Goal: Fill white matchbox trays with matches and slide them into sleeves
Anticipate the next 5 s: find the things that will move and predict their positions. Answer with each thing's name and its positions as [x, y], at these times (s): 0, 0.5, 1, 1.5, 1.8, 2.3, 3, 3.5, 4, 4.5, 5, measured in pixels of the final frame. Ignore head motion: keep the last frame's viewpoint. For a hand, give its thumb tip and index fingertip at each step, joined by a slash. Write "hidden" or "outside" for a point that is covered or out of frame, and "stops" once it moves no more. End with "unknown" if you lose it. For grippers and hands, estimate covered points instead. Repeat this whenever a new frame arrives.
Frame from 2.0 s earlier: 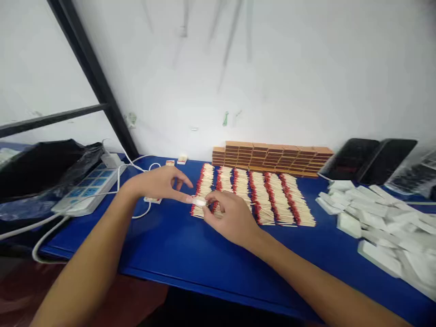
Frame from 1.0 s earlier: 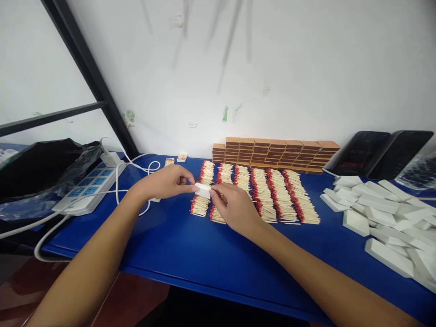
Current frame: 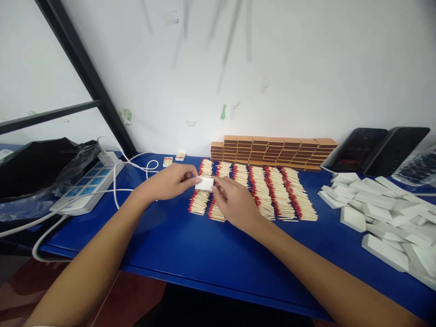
white matchbox tray: [204, 183] [205, 184] [345, 155] [371, 188] hidden hidden hidden hidden hidden hidden hidden
white matchbox tray: [168, 162] [168, 162] [168, 161] [169, 164] [175, 166] [174, 167] [227, 184] [234, 189] [242, 185] [241, 184] [241, 181]
left hand: [202, 180]/[196, 184] [205, 177]/[195, 185] [171, 159]/[169, 156] [174, 165]/[170, 163] [176, 164]/[172, 165] [172, 171]/[176, 163] [223, 193]/[224, 168] [233, 199]/[231, 177] [221, 183]/[222, 167] [217, 181]/[219, 167] [217, 184]/[222, 172]
right hand: [215, 187]/[210, 186] [211, 194]/[208, 176] [330, 164]/[351, 169] [359, 171]/[372, 176] [349, 177]/[357, 176] [325, 177]/[328, 177] [239, 190]/[234, 180] [248, 193]/[242, 189] [253, 188]/[251, 185] [249, 186]/[249, 184] [248, 180]/[250, 182]

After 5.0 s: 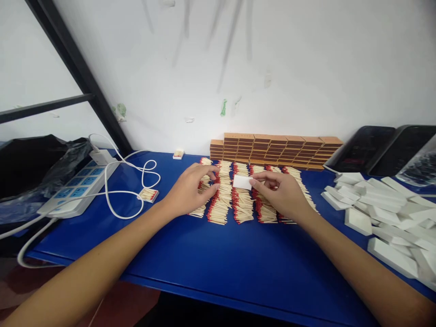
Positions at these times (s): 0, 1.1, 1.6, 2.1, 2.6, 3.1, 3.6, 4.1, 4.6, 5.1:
white matchbox tray: [243, 183] [253, 171] [281, 173] [304, 175] [325, 177] stops
white matchbox tray: [178, 154] [178, 154] [179, 154] [190, 148] [206, 154] [229, 165] [249, 177] [231, 184] [220, 200] [223, 197]
left hand: [217, 185]/[222, 172] [186, 165]/[185, 156] [188, 167]/[185, 159] [195, 169]/[194, 156] [206, 176]/[208, 161] [222, 191]/[228, 173] [233, 208]/[240, 186] [220, 181]/[217, 187] [216, 173]/[213, 180] [220, 184]/[218, 181]
right hand: [249, 181]/[251, 183] [262, 168]/[263, 177] unknown

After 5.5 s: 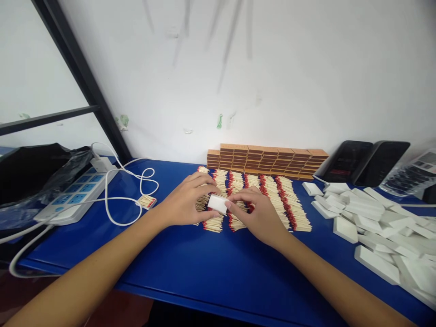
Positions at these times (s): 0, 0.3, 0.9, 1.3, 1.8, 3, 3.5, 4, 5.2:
white matchbox tray: [146, 202] [146, 202] [146, 202] [146, 202] [146, 202] [149, 202] [157, 198] [163, 196] [174, 188]
left hand: [219, 214]/[223, 195] [215, 208]/[222, 198] [218, 212]/[222, 200] [216, 209]/[223, 201] [217, 209]/[221, 198] [146, 211]/[153, 196] [164, 199]/[157, 196] [173, 191]/[166, 191] [172, 194]/[171, 188]

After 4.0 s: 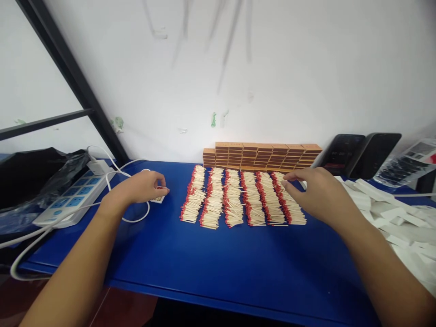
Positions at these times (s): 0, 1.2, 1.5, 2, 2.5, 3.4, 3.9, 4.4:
white matchbox tray: [159, 195] [170, 187] [186, 180] [207, 167] [208, 166] [216, 167] stops
left hand: [170, 191]/[163, 191] [168, 193]/[168, 187] [185, 187]/[186, 178] [206, 174]/[205, 165] [207, 173]/[208, 162] [209, 170]/[214, 171] stops
right hand: [286, 181]/[285, 183] [273, 185]/[273, 189] [257, 187]/[257, 193] [213, 164]/[216, 174] [211, 164]/[212, 169] [219, 169]/[221, 170] stops

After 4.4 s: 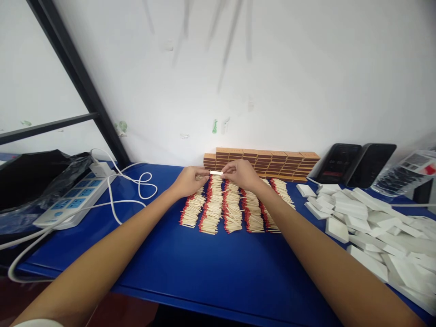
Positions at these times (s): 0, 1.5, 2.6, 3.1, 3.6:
white matchbox tray: [216, 173] [215, 172] [227, 153] [263, 219] [326, 189]
left hand: [208, 177]/[214, 176] [207, 173]/[210, 170] [203, 169]/[207, 164] [214, 200]/[215, 202] [196, 181]/[198, 181]
right hand: [220, 177]/[221, 175] [221, 175]/[221, 174] [236, 156]/[236, 156] [275, 218]/[274, 218] [327, 187]/[328, 189]

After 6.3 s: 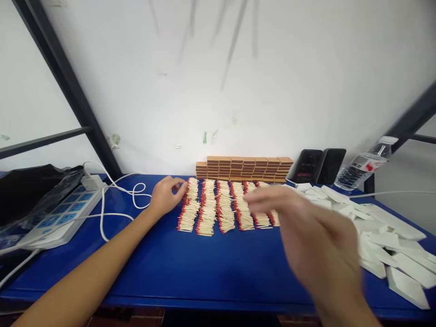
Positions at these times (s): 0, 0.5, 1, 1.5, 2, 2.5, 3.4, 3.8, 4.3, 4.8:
white matchbox tray: hidden hidden hidden [280, 177] [224, 260] [225, 249] [213, 203] [212, 201] [218, 209] [213, 202]
left hand: [186, 184]/[186, 186] [186, 185]/[187, 186] [187, 185]/[187, 186] [190, 187]/[190, 187] [231, 273]/[216, 249] [217, 264]/[212, 244] [208, 209]/[205, 202] [207, 208]/[204, 200] [214, 218]/[210, 206] [209, 209]/[205, 200]
right hand: [258, 234]/[240, 228] [266, 177]/[268, 183] [287, 182]/[291, 186] [282, 180]/[284, 185] [242, 269]/[242, 273] [236, 218]/[236, 222] [233, 219]/[235, 222] [234, 217]/[238, 223] [227, 212]/[227, 215] [231, 208]/[234, 214]

